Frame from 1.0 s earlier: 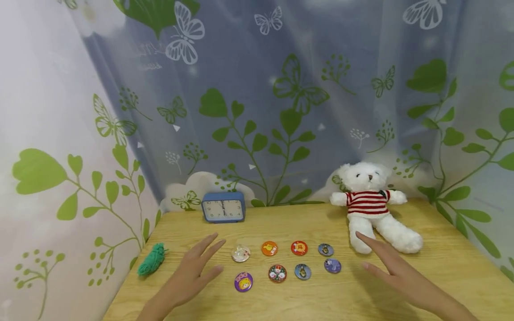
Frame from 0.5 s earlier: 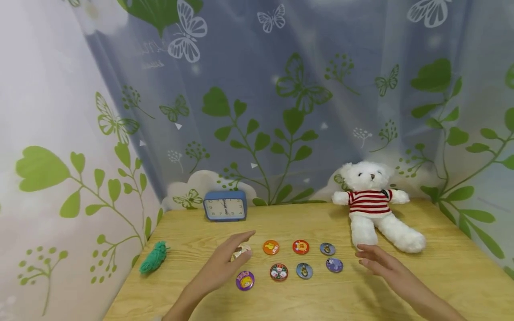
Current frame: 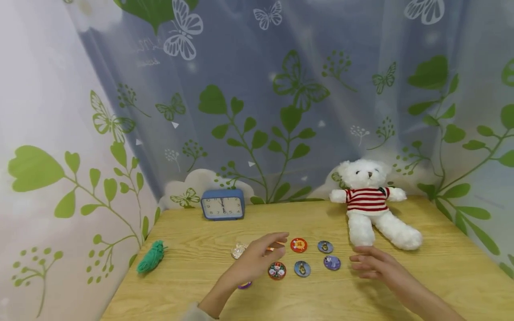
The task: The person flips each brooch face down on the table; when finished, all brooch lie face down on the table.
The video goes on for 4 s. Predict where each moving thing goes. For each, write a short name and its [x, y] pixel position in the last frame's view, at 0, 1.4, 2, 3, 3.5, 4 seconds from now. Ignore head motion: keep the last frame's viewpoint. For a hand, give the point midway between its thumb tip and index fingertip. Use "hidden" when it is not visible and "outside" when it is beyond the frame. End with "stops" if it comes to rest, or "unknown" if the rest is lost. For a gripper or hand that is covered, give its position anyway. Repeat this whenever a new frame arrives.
left hand: [286, 237] [320, 252] [321, 254] [326, 255] [327, 250] [326, 247]
right hand: [351, 247] [342, 248] [338, 249] stops

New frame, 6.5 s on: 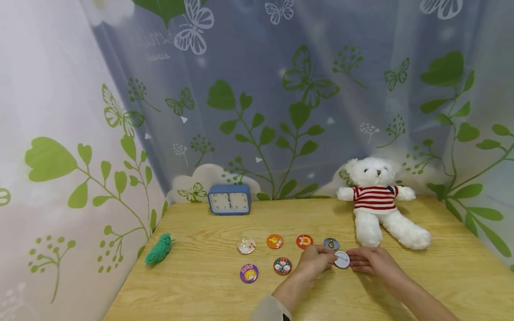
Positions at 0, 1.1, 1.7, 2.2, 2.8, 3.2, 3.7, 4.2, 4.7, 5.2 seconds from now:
left hand: [333, 251] [330, 247] [326, 236] [321, 232] stops
right hand: [347, 247] [348, 244] [344, 228] [341, 225] [340, 229] [339, 229] [335, 230] stops

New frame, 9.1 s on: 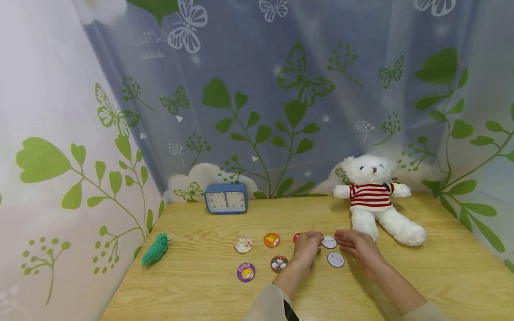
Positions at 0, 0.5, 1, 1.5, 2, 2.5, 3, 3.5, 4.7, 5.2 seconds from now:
left hand: [321, 231] [313, 225] [296, 225] [293, 228] [294, 232] [295, 231] [298, 234] [300, 233] [296, 229] [295, 231]
right hand: [336, 229] [333, 220] [320, 221] [310, 227] [307, 229] stops

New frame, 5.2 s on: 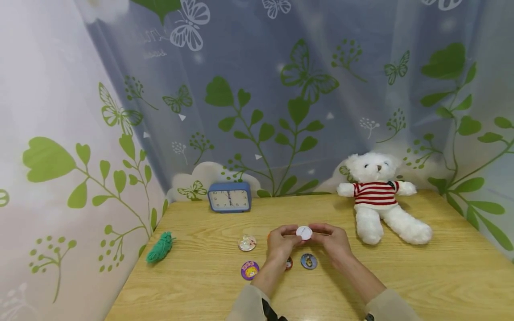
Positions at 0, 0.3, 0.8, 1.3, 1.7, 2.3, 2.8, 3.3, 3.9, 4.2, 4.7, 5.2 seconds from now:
left hand: [299, 229] [299, 230] [298, 232] [298, 231] [299, 232] [299, 232] [298, 232] [297, 232] [293, 237] [294, 244] [299, 249] [302, 249]
right hand: [308, 227] [307, 229] [310, 228] [313, 227] [313, 227] [313, 228] [313, 228] [318, 225] [324, 229] [323, 236] [322, 242] [321, 245]

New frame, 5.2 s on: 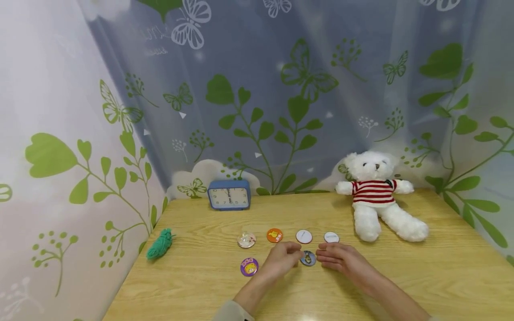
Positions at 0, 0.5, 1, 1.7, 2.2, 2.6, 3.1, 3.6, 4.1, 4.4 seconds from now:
right hand: [319, 242] [319, 243] [317, 245] [311, 249] [313, 245] [315, 245] [314, 244] [317, 241] stops

